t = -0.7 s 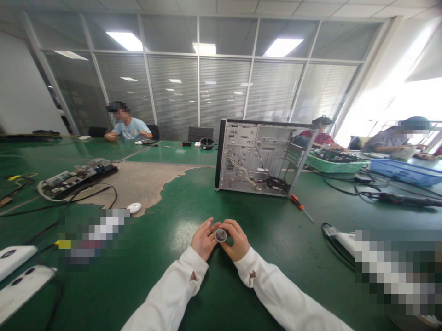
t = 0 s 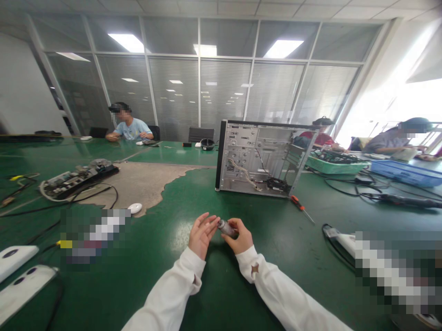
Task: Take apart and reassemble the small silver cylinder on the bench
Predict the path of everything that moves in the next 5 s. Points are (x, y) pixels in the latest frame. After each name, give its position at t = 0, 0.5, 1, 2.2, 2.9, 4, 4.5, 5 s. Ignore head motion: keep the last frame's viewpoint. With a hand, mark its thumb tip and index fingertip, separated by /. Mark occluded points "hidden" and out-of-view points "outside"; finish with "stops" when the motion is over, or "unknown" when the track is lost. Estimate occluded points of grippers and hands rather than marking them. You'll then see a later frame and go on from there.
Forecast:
small silver cylinder: (227, 229) (225, 230) (217, 231) (217, 229) (219, 230) (293, 292) (349, 314) outside
left hand: (210, 224)/(208, 216) (220, 242)/(220, 224) (221, 241)/(217, 224) (220, 236)/(218, 224) (212, 242)/(216, 223) (215, 241)/(220, 227) stops
right hand: (225, 236)/(228, 224) (222, 237)/(225, 220) (232, 235)/(230, 217) (236, 235)/(235, 234) (251, 228)/(247, 222) (288, 303)/(287, 280) unknown

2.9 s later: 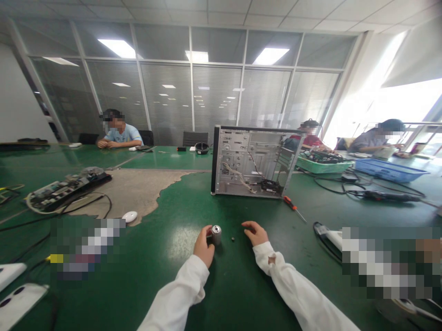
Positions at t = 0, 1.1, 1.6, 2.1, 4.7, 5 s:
small silver cylinder: (216, 234) (288, 291) (338, 307) outside (329, 304) (227, 250)
right hand: (247, 230)/(243, 225) (284, 302)/(282, 279) unknown

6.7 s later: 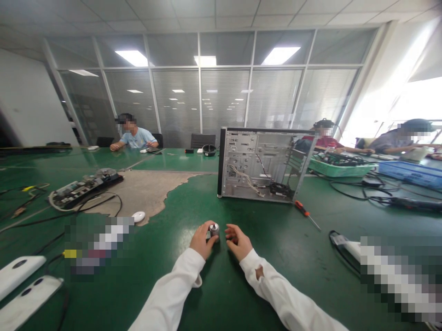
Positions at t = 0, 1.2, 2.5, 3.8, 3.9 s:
small silver cylinder: (213, 231) (214, 235) (227, 228) (226, 234) (226, 234)
left hand: (215, 237)/(215, 226) (211, 228)/(213, 228) (208, 226)/(217, 227) (214, 232)/(214, 225) (214, 232)/(214, 226)
right hand: (231, 243)/(227, 227) (223, 248)/(223, 228) (230, 233)/(234, 232) (233, 230)/(232, 250) (232, 231)/(232, 250)

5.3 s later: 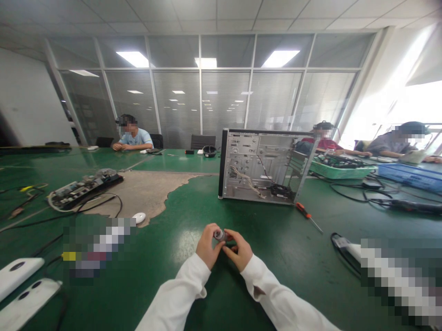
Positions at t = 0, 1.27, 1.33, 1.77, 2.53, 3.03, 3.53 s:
right hand: (226, 250)/(224, 232) (232, 244)/(228, 234) (232, 244)/(228, 234) (230, 247)/(221, 238) (240, 244)/(232, 231) (244, 252)/(235, 246) (249, 251)/(241, 246)

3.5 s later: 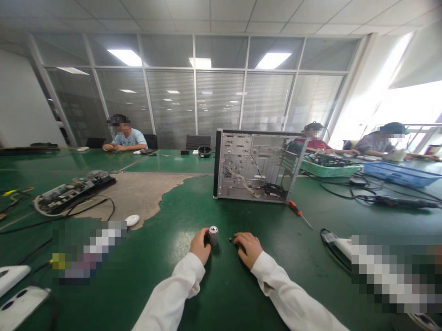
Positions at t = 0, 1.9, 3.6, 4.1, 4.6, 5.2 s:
small silver cylinder: (213, 235) outside outside outside hidden hidden
small silver cylinder: hidden (410, 327) (410, 327) (410, 327) (292, 270) (210, 230)
left hand: (206, 246)/(211, 231) (215, 248)/(222, 247) (215, 248)/(222, 246) (215, 248)/(222, 246) (215, 248)/(222, 245) (209, 239)/(207, 225)
right hand: (243, 250)/(235, 245) (323, 297)/(320, 275) unknown

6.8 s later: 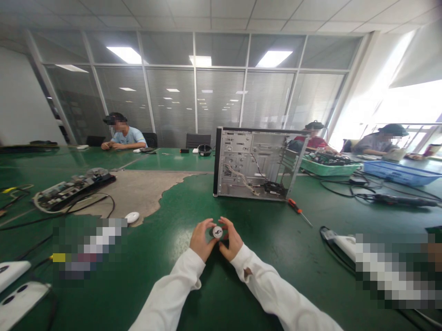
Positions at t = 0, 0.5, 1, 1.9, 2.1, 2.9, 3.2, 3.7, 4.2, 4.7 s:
left hand: (216, 238)/(212, 221) (217, 238)/(213, 221) (215, 233)/(210, 220) (208, 226)/(211, 226) (211, 228)/(213, 228) (210, 222)/(223, 233) (204, 222)/(217, 234) (205, 223)/(214, 225) (206, 225)/(211, 223) (212, 233)/(213, 223)
right hand: (225, 247)/(221, 220) (227, 246)/(223, 220) (225, 246)/(221, 220) (217, 249)/(217, 223) (218, 246)/(215, 227) (216, 246)/(213, 232) (219, 239)/(219, 228) (223, 231)/(226, 225) (221, 232)/(223, 229) (215, 241)/(218, 232)

